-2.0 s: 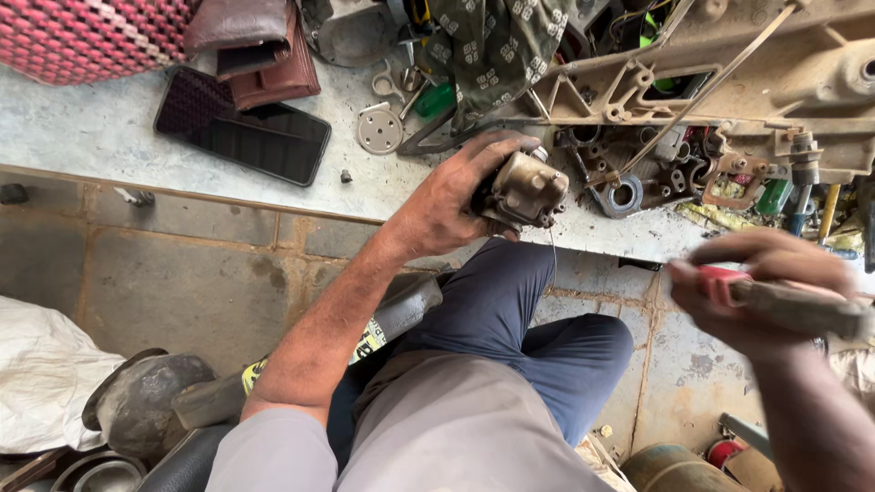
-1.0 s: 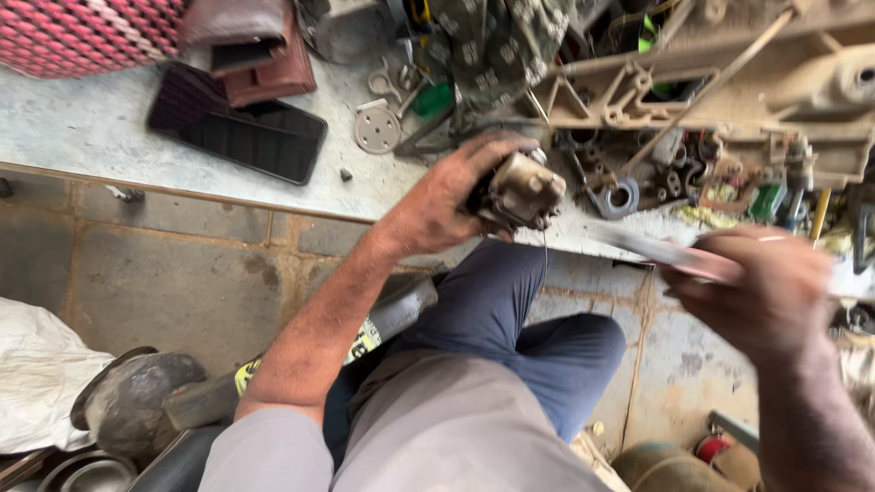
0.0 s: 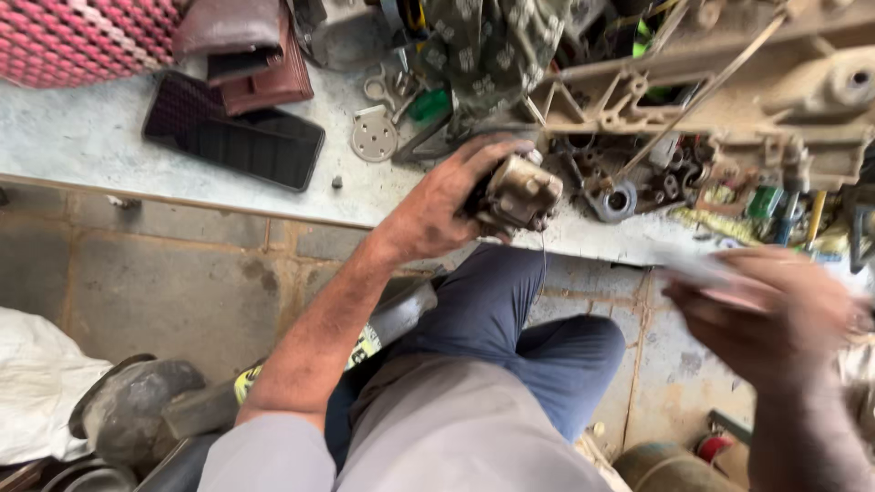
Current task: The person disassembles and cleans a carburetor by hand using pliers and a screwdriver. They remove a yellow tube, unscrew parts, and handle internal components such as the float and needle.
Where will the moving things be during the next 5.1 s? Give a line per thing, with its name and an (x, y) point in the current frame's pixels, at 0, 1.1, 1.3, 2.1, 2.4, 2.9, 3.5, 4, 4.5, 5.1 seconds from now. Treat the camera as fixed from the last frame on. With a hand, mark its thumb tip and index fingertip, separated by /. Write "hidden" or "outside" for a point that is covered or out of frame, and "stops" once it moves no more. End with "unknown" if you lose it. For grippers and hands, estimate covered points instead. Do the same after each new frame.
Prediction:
metal carburetor body: (503, 191) (510, 199) (512, 199) (509, 202) (530, 190) (544, 193) (543, 200) (549, 179) (563, 177) (561, 182)
metal float bowl: (525, 190) (530, 191) (532, 192) (525, 197) (541, 189) (542, 195) (537, 206) (543, 180) (564, 182) (571, 182)
red-handled pliers: (711, 277) (708, 276) (724, 276) (682, 263) (771, 317) outside outside stops
long yellow screwdriver with green handle: (816, 216) (816, 216) (816, 216) (816, 216) (816, 216) (816, 216) (816, 216) (817, 254) outside (708, 326)
left hand: (514, 249)/(529, 151) (518, 236)/(520, 143) (513, 244)/(526, 149) (511, 248)/(515, 147) (545, 263)/(542, 138) (556, 253)/(552, 144) (553, 262)/(551, 160) (553, 230)/(541, 129) (600, 233)/(564, 121) (596, 236)/(582, 126)
right hand: (667, 282)/(688, 281) (665, 278)/(677, 261) (675, 287)/(704, 279) (649, 275)/(687, 270) (725, 313)/(782, 319) outside outside (824, 320)/(850, 319) outside (773, 411)/(788, 399)

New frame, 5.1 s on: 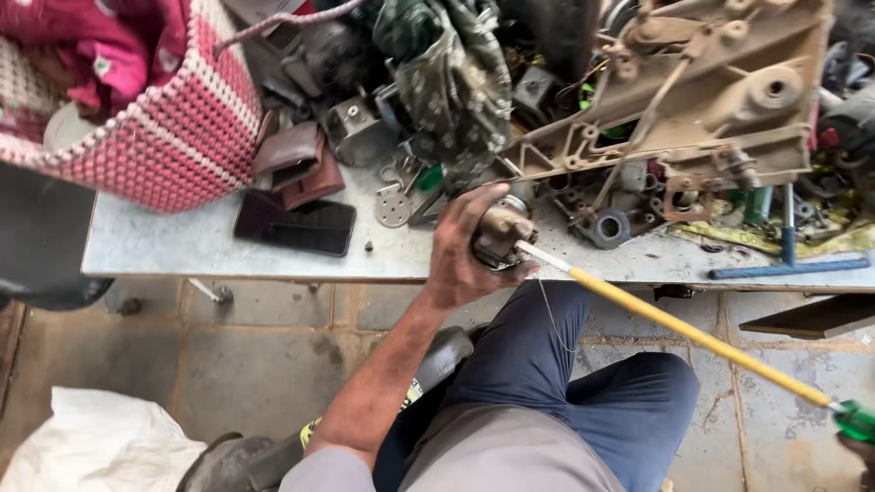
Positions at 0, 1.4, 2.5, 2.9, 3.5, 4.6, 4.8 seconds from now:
metal carburetor body: (498, 232) (493, 243) (489, 251) (490, 257) (516, 246) (506, 209) (506, 209)
metal float bowl: (506, 231) (502, 251) (502, 259) (504, 268) (532, 257) (520, 246) (522, 246)
long yellow screwdriver with green handle: (711, 343) (692, 394) (698, 406) (700, 412) (622, 373) (572, 384) (574, 389)
left hand: (541, 272)/(500, 188) (532, 286)/(502, 217) (534, 301)/(499, 223) (531, 287)/(507, 234) (536, 294)/(527, 221) (506, 203)/(494, 174) (500, 208)/(490, 171)
right hand: (791, 423)/(804, 408) (776, 465)/(782, 433) unknown

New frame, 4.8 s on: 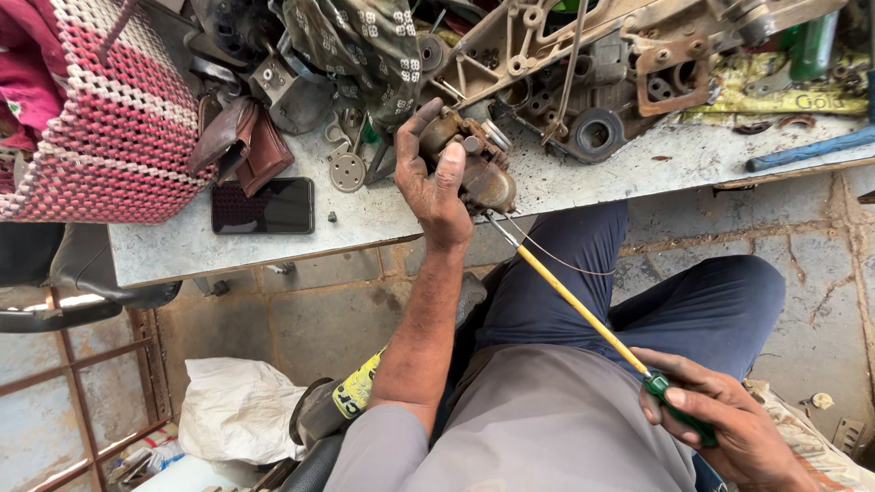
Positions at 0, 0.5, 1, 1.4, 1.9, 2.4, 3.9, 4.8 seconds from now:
metal float bowl: (489, 186) (493, 182) (490, 184) (493, 184) (496, 183) (498, 185) (494, 184) (508, 166)
long yellow screwdriver with green handle: (596, 325) (587, 325) (580, 324) (583, 323) (591, 311) (603, 310) (635, 303) (644, 271)
left hand: (454, 148)/(440, 106) (446, 148)/(440, 109) (439, 151)/(435, 111) (438, 150)/(435, 110) (436, 150)/(430, 111) (439, 150)/(434, 112) (444, 161)/(427, 121) (504, 172)/(450, 100)
right hand: (672, 387)/(636, 356) (654, 381)/(624, 363) (646, 391)/(620, 361) (647, 390)/(629, 355) (647, 366)/(649, 342) (657, 378)/(674, 349) (708, 359)/(710, 328) (735, 343)/(723, 307)

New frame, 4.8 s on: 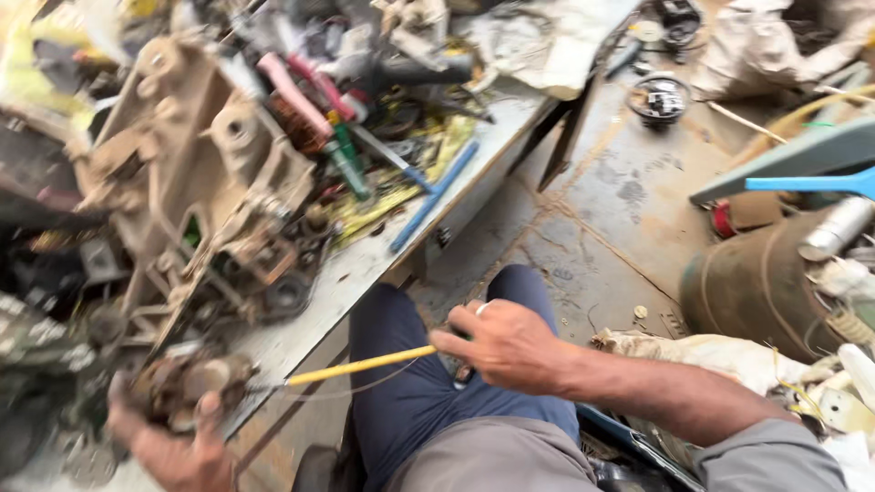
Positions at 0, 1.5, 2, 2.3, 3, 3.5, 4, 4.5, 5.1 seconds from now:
metal carburetor body: (178, 385) (210, 393) (206, 394) (204, 395) (205, 397) (202, 397) (209, 392) stops
metal float bowl: (213, 384) (242, 375) (239, 377) (237, 377) (243, 349) stops
long yellow screwdriver with green handle: (376, 362) (400, 333) (399, 329) (392, 325) (414, 274) (392, 187) stops
left hand: (217, 388)/(128, 376) (287, 398)/(204, 364) (280, 398)/(199, 368) (282, 399)/(199, 370) (279, 393)/(191, 374) (274, 388)/(184, 378) (280, 395)/(189, 370) (280, 400)/(194, 366) (282, 389)/(193, 372)
right hand: (469, 351)/(439, 339) (427, 327)/(410, 316) (411, 324)/(395, 318) (396, 328)/(383, 321) (416, 277)/(402, 277) (383, 192)/(382, 186) (307, 368)/(293, 359) (278, 384)/(276, 369) (286, 384)/(271, 342)

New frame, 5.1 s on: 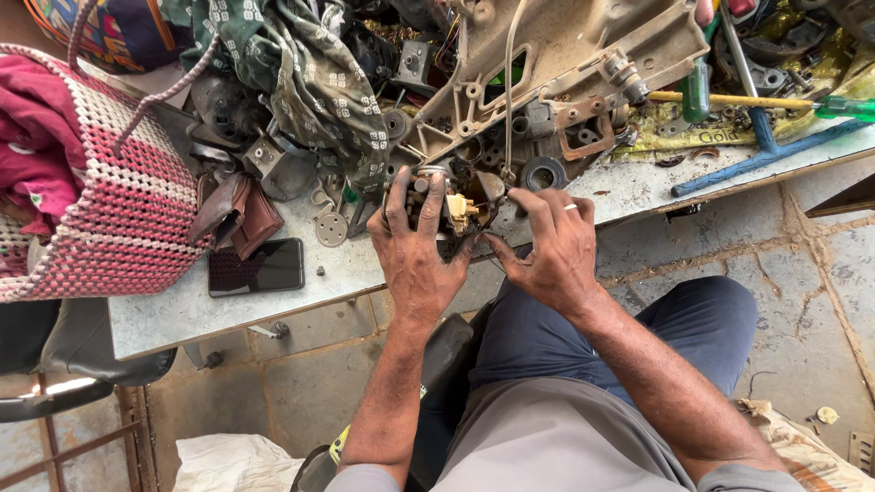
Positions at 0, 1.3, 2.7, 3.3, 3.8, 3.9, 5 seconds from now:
metal carburetor body: (437, 208) (423, 208) (418, 195) stops
metal float bowl: (485, 189) (591, 199) (639, 213) (679, 167) (687, 182) (686, 181) outside
left hand: (480, 242)/(441, 179) (489, 251)/(416, 200) (639, 261)/(623, 183) (649, 191)/(645, 167) (652, 190)/(667, 190) (652, 190)/(669, 191) (616, 209)/(608, 171)
right hand: (489, 241)/(508, 197) (596, 243)/(616, 167) (696, 212)/(646, 186) (728, 212)/(735, 166) (722, 206)/(712, 189) (723, 204)/(714, 187) outside

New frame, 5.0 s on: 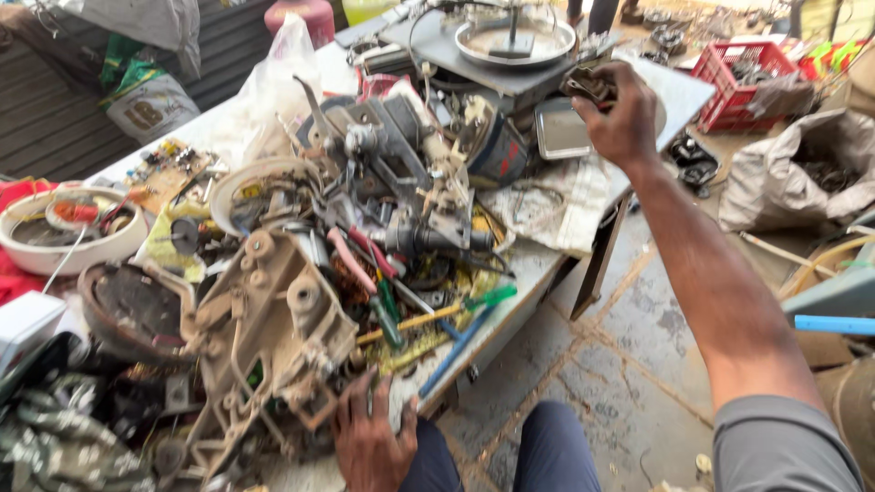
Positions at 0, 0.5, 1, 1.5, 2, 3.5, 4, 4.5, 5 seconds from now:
metal float bowl: (591, 86) (546, 35) (550, 22) (544, 45) (512, 282) (464, 444) (455, 444) (448, 447) (456, 456)
right hand: (578, 98)/(599, 76) (539, 34)/(552, 9) (541, 25)/(552, 5) (536, 53)/(548, 37) (543, 269)/(506, 271) (476, 473)/(485, 409) (480, 469)/(486, 402) (470, 460)/(467, 449) (467, 456)/(474, 455)

